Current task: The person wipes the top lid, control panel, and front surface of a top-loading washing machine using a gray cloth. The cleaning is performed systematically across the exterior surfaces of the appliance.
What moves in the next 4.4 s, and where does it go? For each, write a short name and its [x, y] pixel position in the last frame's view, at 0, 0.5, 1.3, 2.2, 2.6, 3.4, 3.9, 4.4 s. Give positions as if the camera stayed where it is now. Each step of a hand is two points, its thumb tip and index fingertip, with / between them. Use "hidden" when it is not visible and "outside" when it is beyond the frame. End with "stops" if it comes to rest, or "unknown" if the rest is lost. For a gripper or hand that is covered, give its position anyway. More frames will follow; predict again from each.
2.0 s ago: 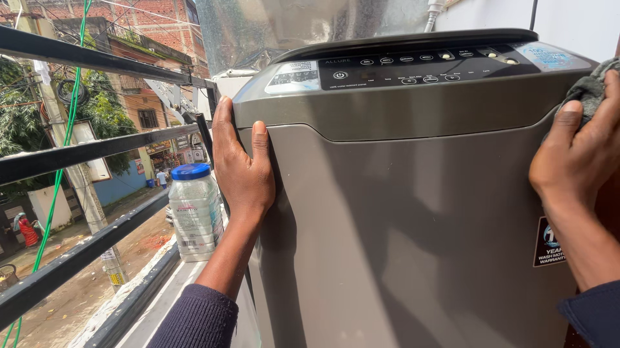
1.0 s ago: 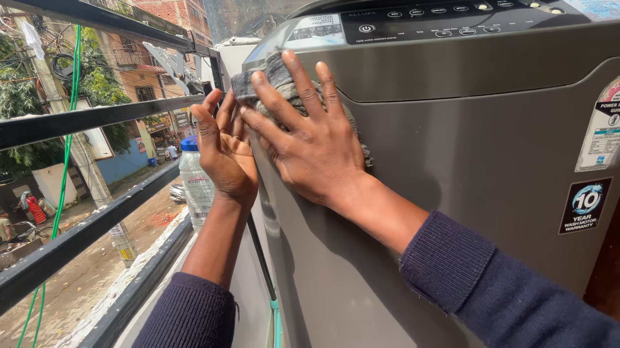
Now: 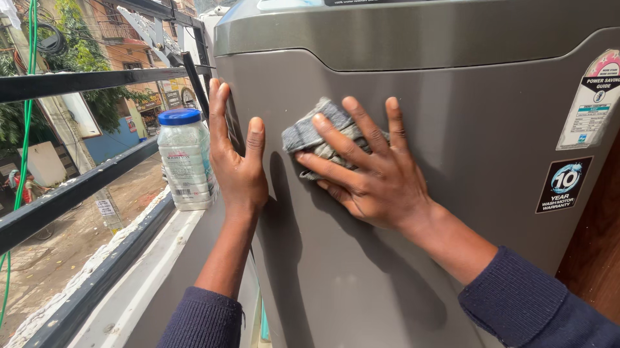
gray cloth: [329, 140] [438, 96] hidden hidden [443, 95] [262, 138] [291, 56] [274, 82]
left hand: [260, 121]/[224, 85] [278, 151]/[239, 115] [278, 159]/[246, 121] [274, 164]/[244, 129] [273, 164]/[242, 131] [235, 175]/[210, 146] [240, 172]/[225, 144] [248, 177]/[213, 151]
right hand: [319, 185]/[301, 162] [403, 130]/[410, 96] [504, 133]/[520, 114] [471, 126]/[494, 99] [395, 136]/[426, 86] [245, 180]/[225, 148] [279, 107]/[262, 67] [263, 138]/[233, 100]

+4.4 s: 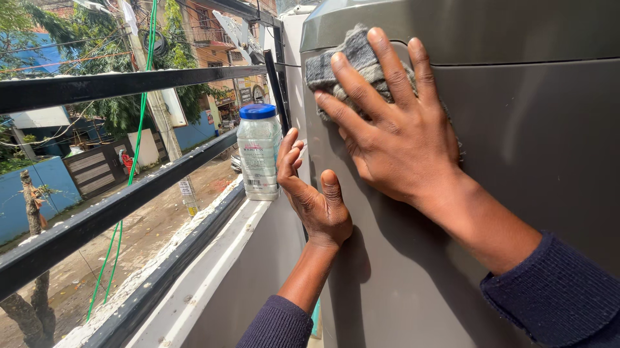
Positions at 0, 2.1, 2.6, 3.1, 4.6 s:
gray cloth: [363, 79] hidden [526, 29] [448, 32] outside
left hand: [331, 173]/[297, 146] [345, 148]/[318, 122] [363, 100]/[330, 55] [366, 103]/[335, 58] [366, 143]/[332, 107]

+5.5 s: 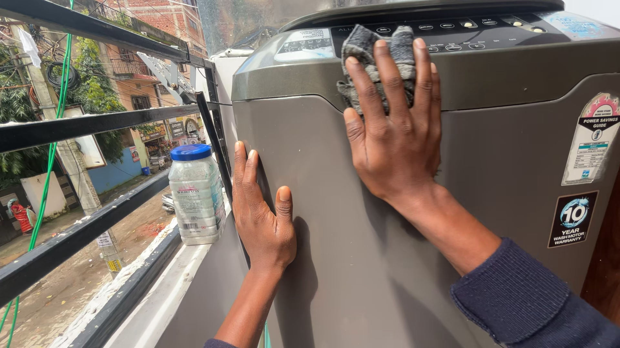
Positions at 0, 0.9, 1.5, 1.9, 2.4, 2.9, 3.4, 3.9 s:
gray cloth: [380, 70] [285, 155] [291, 201] [295, 218] [295, 258] [298, 262] [363, 242] [482, 249]
left hand: [287, 186]/[252, 151] [229, 219]/[221, 190] [270, 283]/[254, 253] [268, 290]/[258, 257] [265, 300]/[250, 268] [276, 289]/[253, 258] [318, 289]/[284, 257] [307, 288]/[281, 261]
right hand: [348, 111]/[351, 64] [263, 206]/[247, 172] [273, 245]/[259, 217] [278, 258]/[264, 234] [282, 296]/[271, 276] [285, 297]/[270, 279] [347, 275]/[342, 249] [451, 266]/[466, 232]

